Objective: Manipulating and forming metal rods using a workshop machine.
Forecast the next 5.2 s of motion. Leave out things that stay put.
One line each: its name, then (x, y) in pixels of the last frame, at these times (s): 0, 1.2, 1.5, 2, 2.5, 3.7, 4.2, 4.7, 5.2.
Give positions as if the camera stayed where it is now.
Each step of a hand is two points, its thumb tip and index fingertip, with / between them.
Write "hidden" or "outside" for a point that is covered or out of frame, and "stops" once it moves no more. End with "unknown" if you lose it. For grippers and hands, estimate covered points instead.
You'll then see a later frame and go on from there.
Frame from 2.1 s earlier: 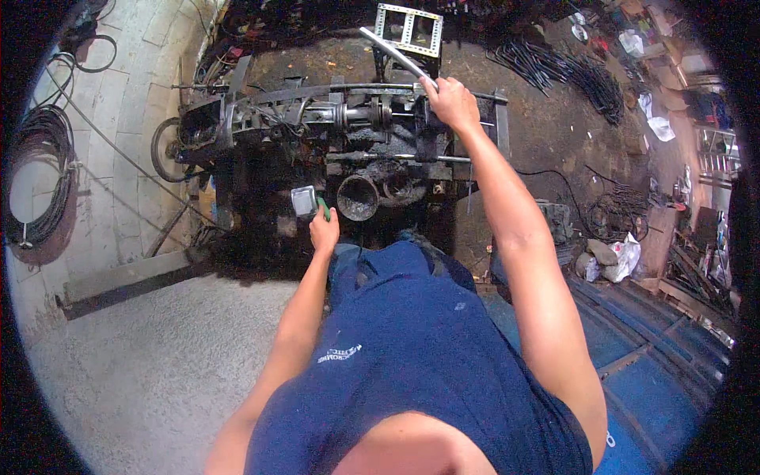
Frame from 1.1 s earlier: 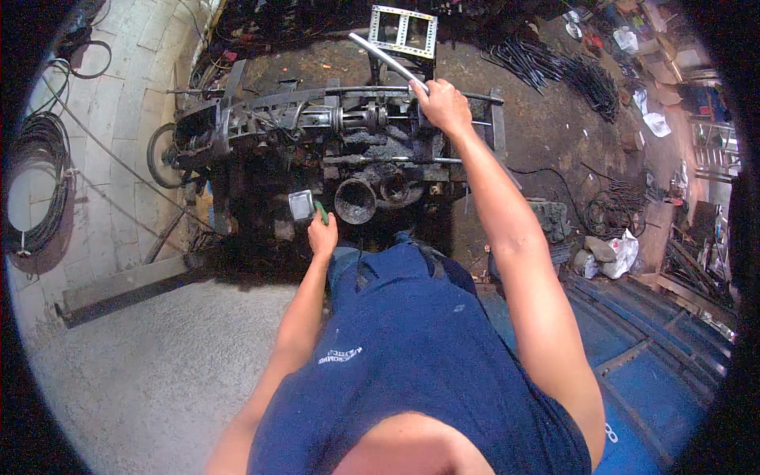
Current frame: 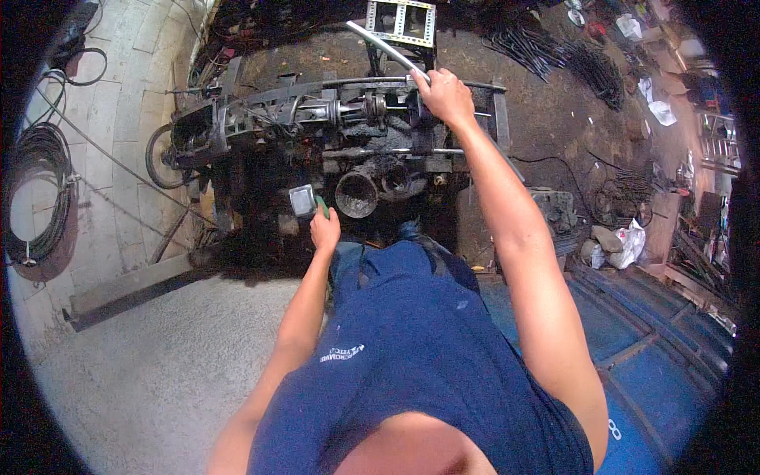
long metal lever bar: (441, 93) (438, 77) stops
thin metal rod: hidden (469, 172) (464, 181) (399, 198) (220, 159) (213, 123) (229, 116) (234, 123) (221, 120)
black spoked pulley wheel: (166, 156) (166, 156) (166, 156) (166, 156) (168, 144) (188, 141) (188, 143) (181, 146) (188, 143)
left hand: (332, 208)/(320, 202) (338, 231)/(332, 226) (348, 224)/(341, 215) (292, 187)/(288, 176) (162, 137)/(154, 137) (172, 125)/(175, 132) (171, 124)/(174, 136) (161, 141)/(168, 147) (170, 129)/(173, 137)
right hand: (413, 74)/(430, 82) (464, 184)/(478, 180) (463, 196)/(466, 191) (415, 238)/(418, 237) (225, 167)/(224, 179) (213, 118)/(225, 115) (232, 117)/(246, 108) (236, 125)/(253, 121) (224, 110)/(236, 107)

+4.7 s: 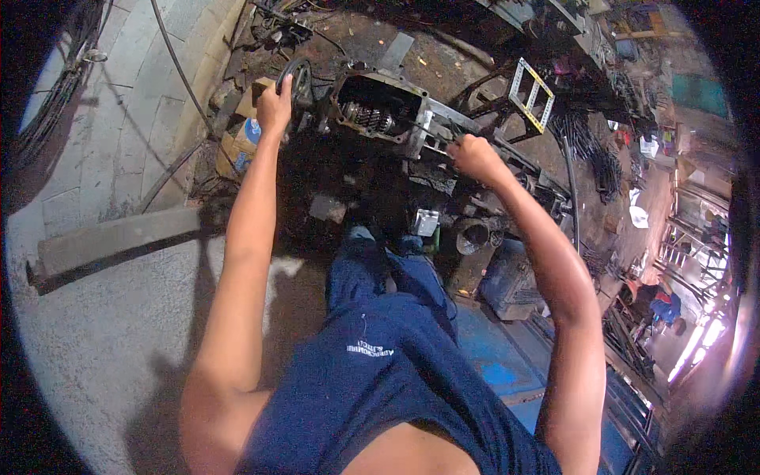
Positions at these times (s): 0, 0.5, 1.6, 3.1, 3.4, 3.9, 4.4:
thin metal rod: (437, 137) (436, 130) (436, 128) (426, 133) (429, 140) (504, 255) (527, 237)
black spoked pulley wheel: (294, 90) (298, 89) (294, 94) (291, 96) (292, 93) (276, 95) (276, 95)
left hand: (289, 74)/(281, 82) (299, 63)/(285, 71) (289, 73)/(282, 86) (282, 90)/(272, 109) (294, 99)/(270, 98) (439, 214)/(440, 201) (453, 248)/(451, 241)
right hand: (447, 146)/(457, 150) (459, 131)/(463, 133) (452, 131)/(466, 135) (452, 143)/(456, 144) (449, 164)/(453, 172) (509, 276)/(505, 278) (524, 242)/(524, 240)

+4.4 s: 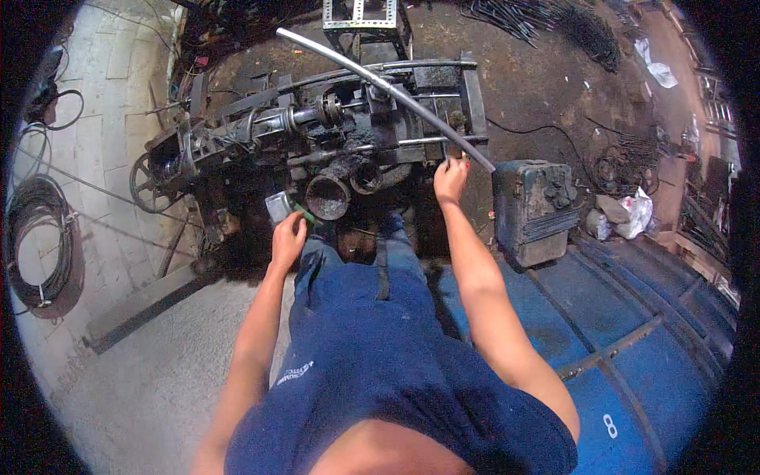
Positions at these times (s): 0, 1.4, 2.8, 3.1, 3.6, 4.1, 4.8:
left hand: (303, 221)/(302, 214) (294, 207)/(297, 206) stops
right hand: (445, 162)/(447, 159) (357, 78)/(373, 70) (373, 84)/(391, 83) (375, 83)/(394, 82) (374, 84)/(396, 82) stops

